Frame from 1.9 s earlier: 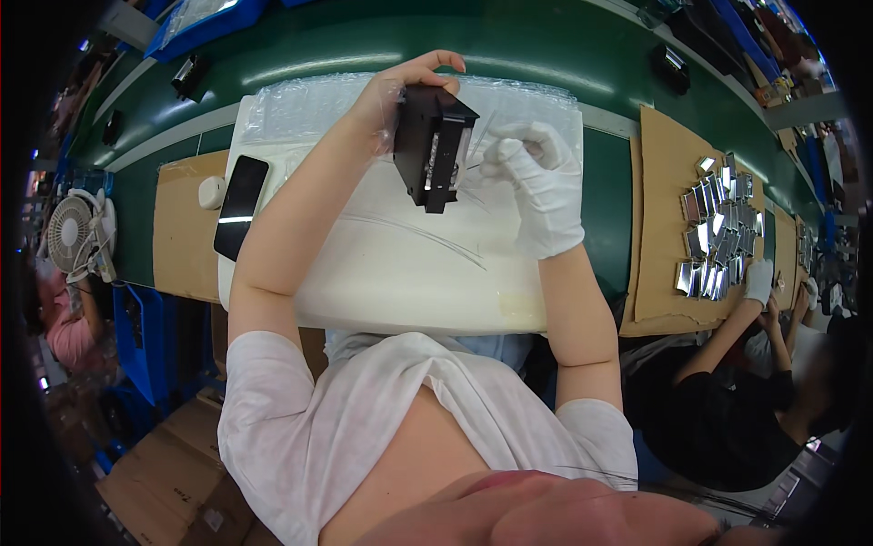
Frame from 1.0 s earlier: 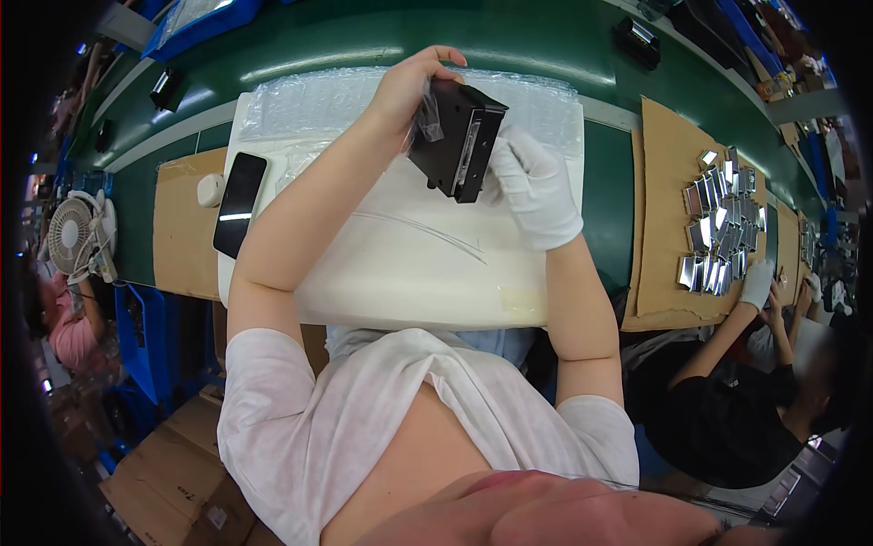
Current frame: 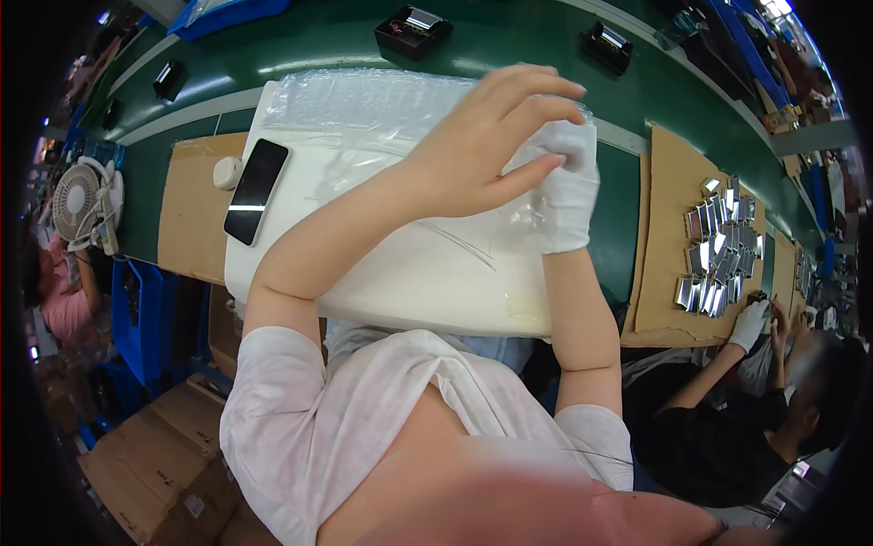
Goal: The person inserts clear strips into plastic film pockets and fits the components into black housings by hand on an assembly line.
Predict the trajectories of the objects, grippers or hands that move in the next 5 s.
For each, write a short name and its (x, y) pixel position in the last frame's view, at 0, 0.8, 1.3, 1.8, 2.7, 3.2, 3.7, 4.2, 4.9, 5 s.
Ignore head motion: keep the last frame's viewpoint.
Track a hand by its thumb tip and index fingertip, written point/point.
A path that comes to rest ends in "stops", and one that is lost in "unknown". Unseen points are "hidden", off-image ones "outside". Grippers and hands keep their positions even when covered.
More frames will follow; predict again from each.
black plastic housing: (607, 46) (607, 46) (607, 46) (607, 46) (456, 11) (562, 57) (621, 143) stops
clear film strip with panes: hidden hidden hidden hidden hidden hidden hidden (449, 126) (441, 222) (445, 228)
empty clear plastic film: (516, 205) (541, 233) hidden hidden hidden hidden hidden hidden hidden hidden
left hand: (560, 155)/(578, 121) (458, 156)/(474, 129) (447, 164)/(453, 154) (441, 160)/(447, 150) (450, 136)/(441, 88) unknown
right hand: (526, 161)/(535, 138) (529, 212)/(533, 201) (570, 352)/(577, 344) (593, 337)/(589, 335) (463, 27)/(476, 16) (553, 81)/(568, 79) (525, 133)/(539, 113) (495, 156)/(499, 123) (596, 174)/(602, 168) (590, 188)/(597, 182)

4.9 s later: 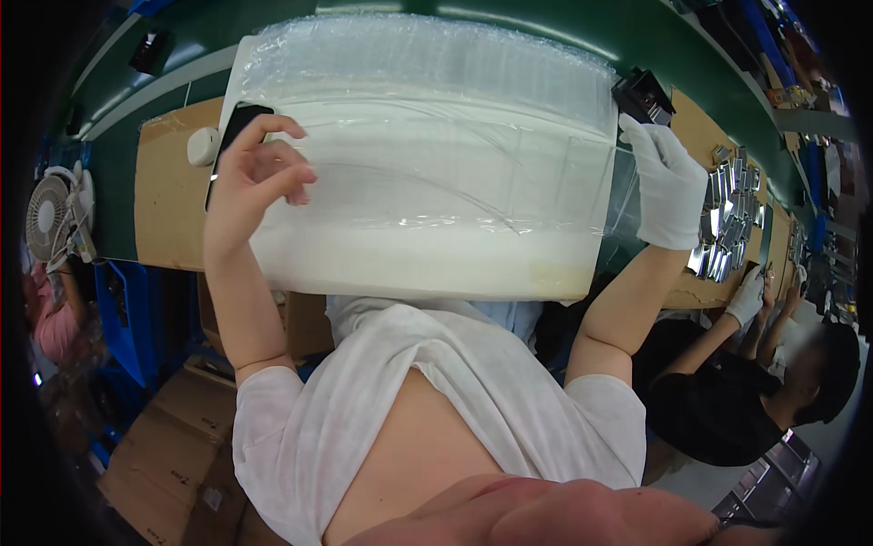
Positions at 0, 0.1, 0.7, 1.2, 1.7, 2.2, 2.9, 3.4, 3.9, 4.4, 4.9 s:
clear film strip with panes: (464, 184) (461, 188) (453, 187) (470, 189) (473, 184) (475, 182) (472, 181) (439, 169) (429, 163) (428, 164) (447, 165)
left hand: (310, 174)/(303, 132) (335, 195)/(325, 151) (434, 237)/(441, 220) (472, 232)/(487, 223) (468, 226)/(478, 218) (466, 219)/(474, 205) (403, 224)/(412, 196) (331, 214)/(315, 180) (305, 199)/(289, 173) (319, 208)/(291, 177) (336, 199)/(296, 174)
right hand: (625, 136)/(631, 130) (614, 148)/(619, 142) (505, 196)/(505, 172) (519, 203)/(515, 188) (509, 217)/(504, 200) (501, 215)/(504, 203) (536, 208)/(544, 197) (500, 220)/(502, 192) (452, 219)/(451, 174) (453, 213)/(451, 174) (383, 185)/(380, 163)

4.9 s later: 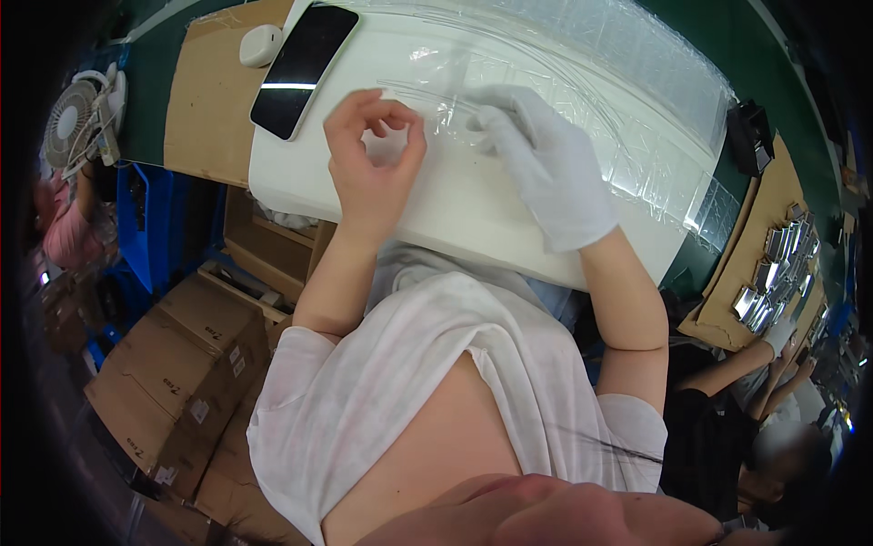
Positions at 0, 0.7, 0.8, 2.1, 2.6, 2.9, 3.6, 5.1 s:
clear film strip with panes: (559, 130) (588, 141) (588, 141) (594, 139) stops
left hand: (415, 130)/(375, 91) (445, 149)/(440, 107) (446, 149)/(439, 103) (447, 138)/(421, 81) (453, 146)/(424, 86) (450, 147)/(415, 87) (459, 141)/(424, 85) (459, 143)/(426, 87)
right hand: (482, 130)/(480, 104) (472, 139)/(485, 82) (474, 137)/(487, 80) (481, 130)/(486, 78) (479, 135)/(484, 81) (475, 137)/(477, 87) (488, 126)/(491, 79) (486, 128)/(484, 81)

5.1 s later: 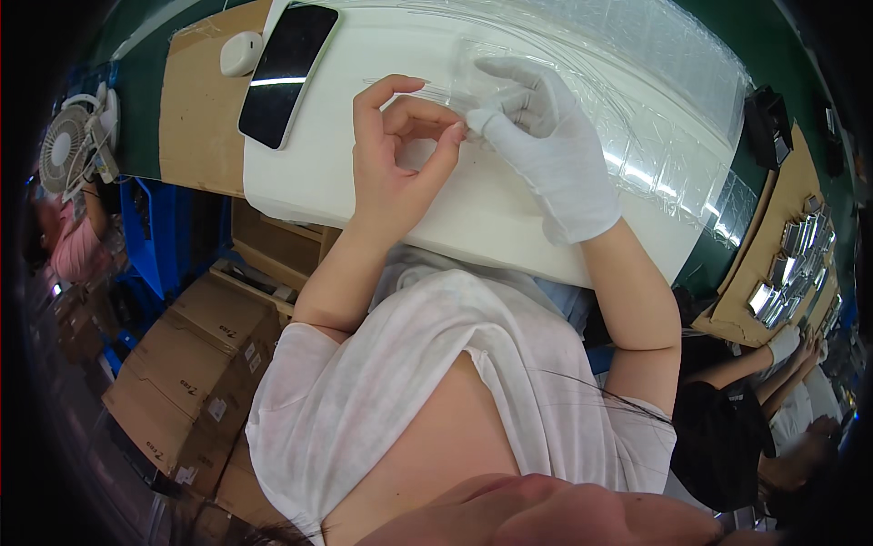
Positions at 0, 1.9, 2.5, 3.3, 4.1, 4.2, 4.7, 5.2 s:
clear film strip with panes: (606, 139) (603, 141) (613, 140) (567, 119) (561, 115) (569, 118) (534, 93) (593, 122)
left hand: (457, 140)/(416, 83) (453, 137)/(403, 88) (418, 106)/(377, 78) (377, 112)/(383, 114) (373, 114)/(380, 115) (369, 111)/(377, 113) (362, 108)/(364, 106) (370, 121)/(354, 100)
right hand: (484, 124)/(480, 72) (475, 133)/(477, 82) (501, 107)/(505, 66) (394, 111)/(422, 77) (400, 96)/(435, 86) (422, 83)/(453, 81) (532, 28)/(542, 35) (428, 116)/(480, 83)

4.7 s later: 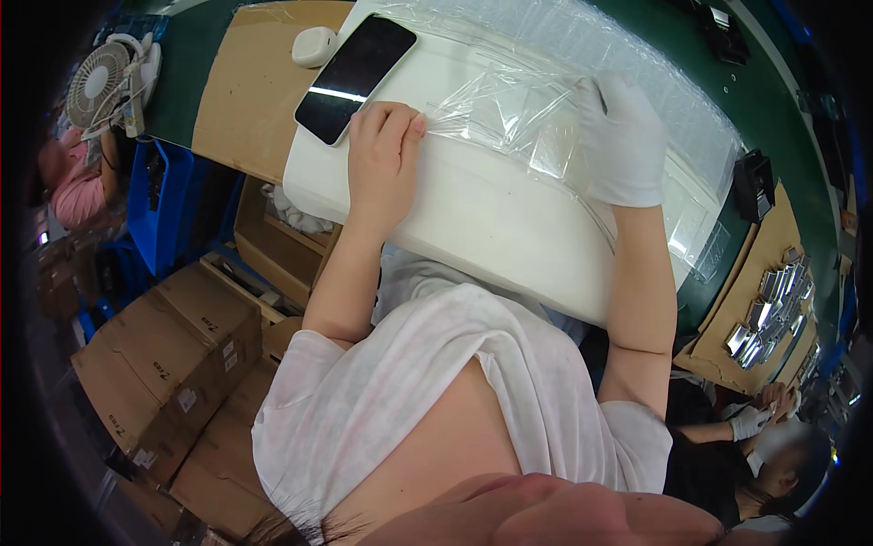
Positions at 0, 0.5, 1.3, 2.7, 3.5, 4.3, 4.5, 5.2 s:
clear film strip with panes: (562, 143) (605, 170) (567, 162) (571, 172) (557, 171) stops
black plastic housing: hidden hidden hidden hidden outside outside outside (610, 77)
left hand: (415, 128)/(414, 127) (425, 141)/(413, 119) (437, 145)/(433, 138) (439, 164)/(461, 155) outside outside outside (522, 53)/(556, 26)
right hand: (574, 89)/(578, 95) (476, 147)/(520, 127) (582, 142)/(599, 144) (676, 108)/(668, 104) (573, 161)/(572, 152) (573, 164)/(560, 165) (561, 153)/(554, 152) (576, 162)/(575, 166)

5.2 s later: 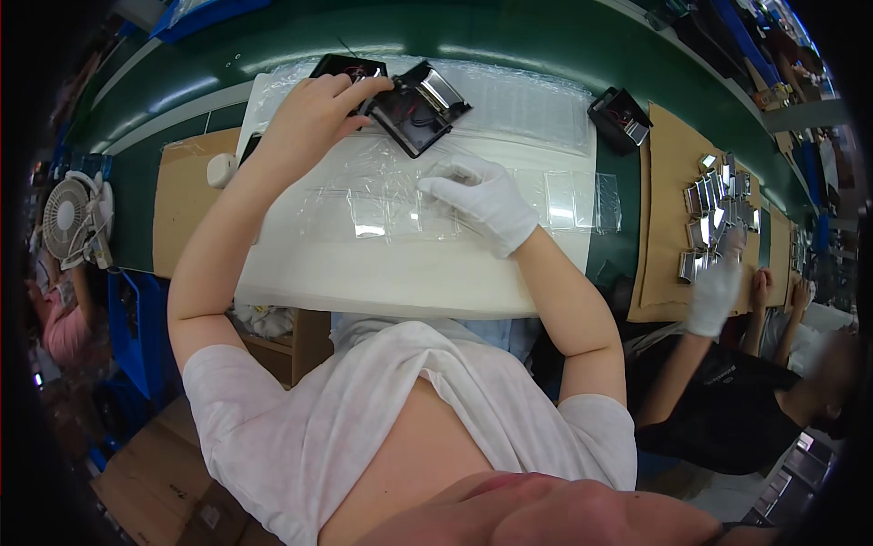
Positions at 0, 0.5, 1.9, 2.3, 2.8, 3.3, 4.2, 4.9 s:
clear film strip with panes: (457, 209) (457, 209) (457, 209) (503, 201) (503, 203) (470, 206) (493, 209) (496, 202)
black plastic housing: (349, 71) (314, 113) (373, 23) hidden hidden hidden hidden hidden
small clear plastic pane: (436, 191) (460, 152) hidden hidden hidden hidden hidden hidden
left hand: (360, 121)/(375, 89) (287, 91)/(294, 67) (370, 35)/(380, 26) (349, 160)/(311, 158) (357, 219)/(354, 216) (345, 228)/(342, 201) (359, 251)/(354, 211) (352, 215)/(354, 198)
right hand: (426, 186)/(429, 189) (449, 153)/(457, 161) (395, 151)/(418, 147) (386, 208)/(420, 206) (396, 213)/(421, 201) (445, 186)/(459, 177) (375, 251)/(369, 190) (392, 232)/(395, 217)

